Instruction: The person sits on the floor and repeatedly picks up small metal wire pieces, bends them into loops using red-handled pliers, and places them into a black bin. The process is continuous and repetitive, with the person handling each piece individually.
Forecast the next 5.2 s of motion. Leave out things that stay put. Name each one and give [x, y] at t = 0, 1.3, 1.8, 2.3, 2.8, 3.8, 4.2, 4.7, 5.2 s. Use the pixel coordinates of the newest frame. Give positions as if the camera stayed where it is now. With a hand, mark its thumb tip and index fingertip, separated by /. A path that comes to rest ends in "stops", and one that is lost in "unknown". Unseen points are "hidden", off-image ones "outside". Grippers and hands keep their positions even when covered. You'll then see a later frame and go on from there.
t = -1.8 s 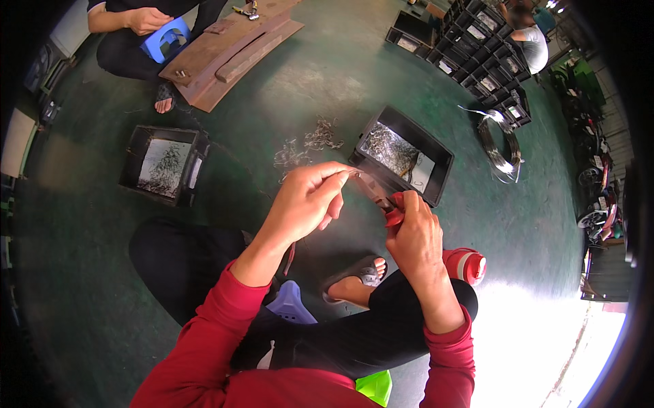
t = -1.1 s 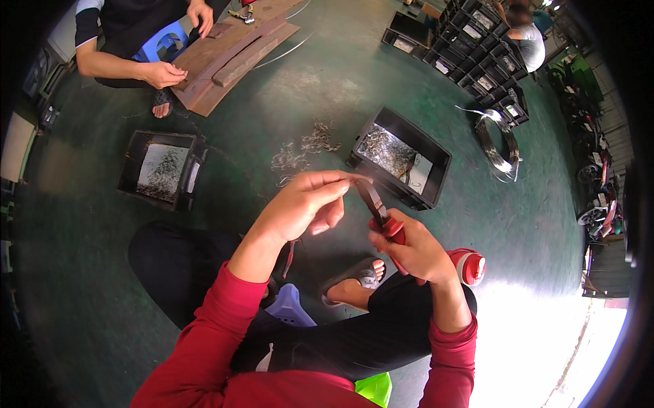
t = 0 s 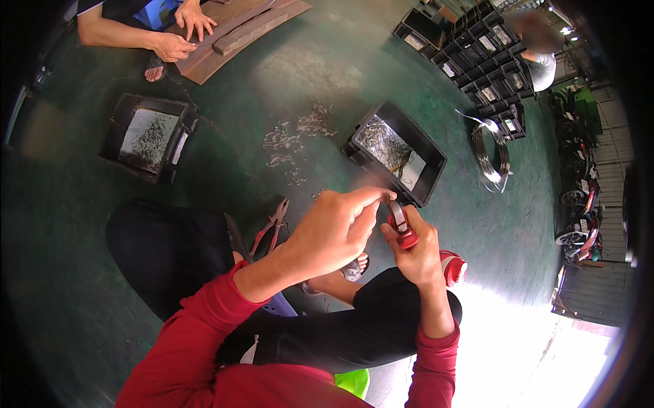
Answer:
red-handled cutting pliers: [404, 232] [380, 232] [407, 226] [469, 234] [456, 232] [353, 194] [336, 215] [333, 203] [337, 201]
small metal wire hook: [385, 199] [357, 165] [349, 157] [381, 128] hidden hidden hidden hidden hidden
left hand: [372, 204]/[390, 197] [350, 158]/[352, 150] [347, 157]/[352, 149] [383, 134]/[379, 123] [323, 192]/[325, 184] [362, 191]/[370, 187] [345, 218]/[369, 217] [345, 220]/[357, 222] [345, 228]/[355, 230]
right hand: [383, 229]/[395, 222] [368, 243]/[351, 239] [393, 237]/[378, 232] [459, 230]/[445, 221] [441, 234]/[435, 226] [437, 206]/[458, 174] [404, 204]/[497, 177] [392, 200]/[451, 177] [391, 221]/[418, 191]

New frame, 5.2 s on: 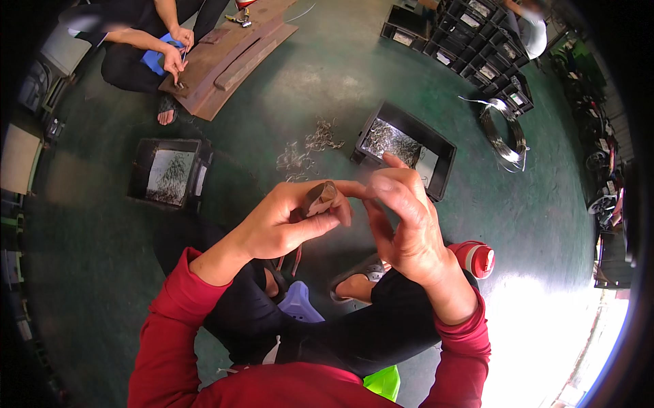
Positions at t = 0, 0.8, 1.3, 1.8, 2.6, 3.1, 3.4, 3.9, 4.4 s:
red-handled cutting pliers: [318, 202] [319, 205] [322, 211] [333, 227] [342, 237] [338, 238] [330, 231] [341, 237] [341, 233]
left hand: [330, 225]/[338, 225] [332, 224]/[362, 197] [334, 226]/[361, 203] [332, 222]/[350, 216] [326, 231]/[354, 222] [339, 233]/[355, 232] stops
right hand: [372, 213]/[361, 176] [373, 199]/[386, 167] [369, 225]/[349, 184] [384, 187]/[382, 179] [381, 183]/[372, 183] [382, 187]/[382, 179] [388, 181]/[386, 169] stops

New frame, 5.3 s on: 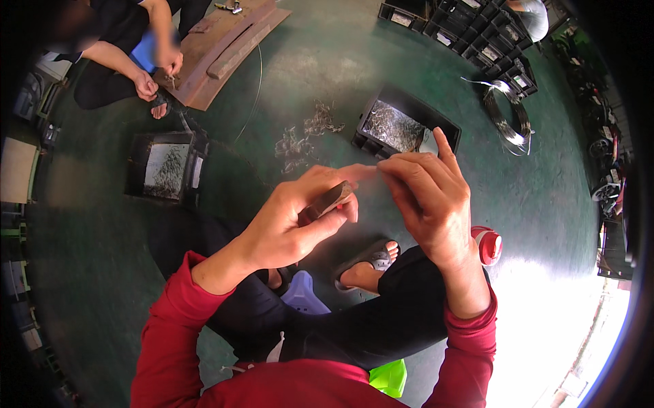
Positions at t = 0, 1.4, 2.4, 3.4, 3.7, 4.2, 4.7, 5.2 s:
red-handled cutting pliers: [325, 203] [321, 199] [309, 238] hidden hidden hidden hidden hidden
left hand: [338, 218]/[345, 220] [333, 218]/[338, 216] [231, 139]/[244, 113] [283, 177]/[268, 153] [273, 176]/[263, 154] [282, 181]/[273, 156] [283, 181]/[271, 156] [287, 182]/[277, 159]
right hand: [391, 177]/[389, 165] [381, 190]/[381, 185] [314, 249]/[320, 236] [268, 274]/[284, 273] [255, 269]/[275, 269] [253, 261]/[276, 265] [244, 257]/[275, 265] [245, 255]/[272, 262]

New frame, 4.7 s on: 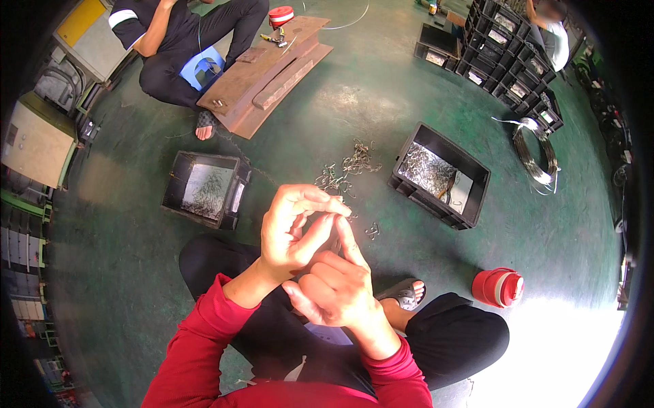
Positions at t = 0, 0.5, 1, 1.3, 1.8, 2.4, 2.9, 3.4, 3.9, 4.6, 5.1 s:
red-handled cutting pliers: hidden hidden hidden hidden [368, 261] [368, 261] [368, 261] [368, 261] [368, 261] [386, 212] [378, 231]
left hand: [328, 218]/[320, 195] [330, 219]/[325, 198] [330, 220]/[326, 200] [328, 227]/[340, 224] [337, 248]/[364, 244] [351, 257]/[350, 261] [344, 260]/[348, 265] [340, 256]/[354, 265] [353, 205]/[356, 195] [376, 231]/[374, 228] [393, 185]/[398, 186]
right hand: [285, 280]/[312, 291] [286, 279]/[309, 288] [284, 277]/[308, 287] [315, 268]/[330, 274] [388, 223]/[388, 215] [391, 222]/[394, 222] [390, 221]/[393, 219] [385, 220]/[389, 218] [341, 285]/[350, 264] [337, 278]/[338, 261] [330, 280]/[341, 270]

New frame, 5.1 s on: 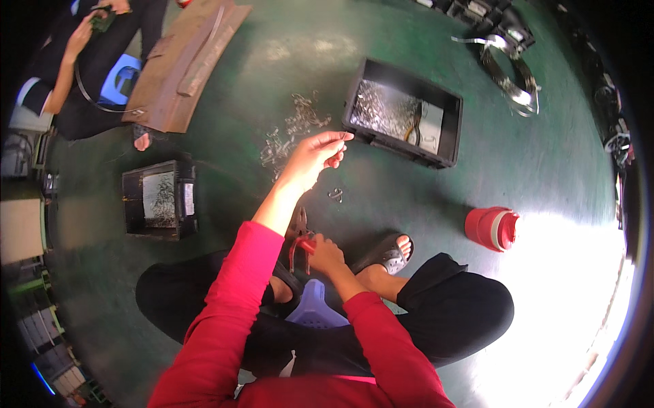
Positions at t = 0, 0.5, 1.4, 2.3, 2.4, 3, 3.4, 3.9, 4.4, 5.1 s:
red-handled cutting pliers: [304, 240] [311, 227] [310, 264] [345, 260] [346, 260] [346, 250] [334, 248] [298, 287] [300, 284] [326, 266]
small metal wire hook: [345, 138] [234, 197] [260, 207] [283, 231] [283, 232] [282, 227] [278, 215] [243, 196] [255, 207] [279, 214]
left hand: [341, 142]/[348, 141] [220, 191]/[241, 189] [248, 214]/[274, 200] [270, 237]/[291, 219] [270, 238]/[292, 221] [270, 239]/[289, 218] [266, 228]/[284, 208] [230, 200]/[248, 183] [239, 214]/[246, 190] [268, 226]/[291, 206]
right hand: [307, 256]/[317, 241] [353, 215]/[344, 187] [338, 292]/[327, 251] [355, 257]/[355, 245] [355, 257]/[356, 245] [355, 241]/[352, 228] [353, 242]/[346, 220] [328, 302]/[312, 274] [329, 295]/[314, 271] [354, 270]/[341, 244]

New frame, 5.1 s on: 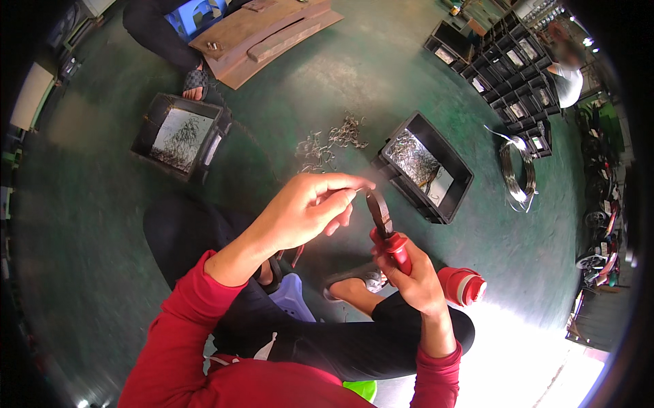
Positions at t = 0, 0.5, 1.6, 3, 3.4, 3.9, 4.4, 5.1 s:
red-handled cutting pliers: [389, 239] [390, 239] [387, 240] [391, 240] [392, 239] [391, 238] [394, 239] [413, 248]
small metal wire hook: [362, 190] [366, 190] [360, 183] [366, 201] [370, 206] [369, 205] [369, 209] [393, 221]
left hand: [353, 195]/[370, 189] [357, 202]/[372, 185] [351, 194]/[357, 199] [357, 194]/[358, 219] [364, 207]/[360, 235] [364, 207]/[361, 235] [363, 195]/[367, 224] [386, 215]/[389, 228]
right hand: [381, 260]/[377, 237] [381, 262]/[377, 238] [380, 264]/[379, 237] [375, 265]/[379, 242] [378, 259]/[387, 236] [381, 255]/[391, 229] [383, 258]/[390, 232] [406, 272]/[415, 236]

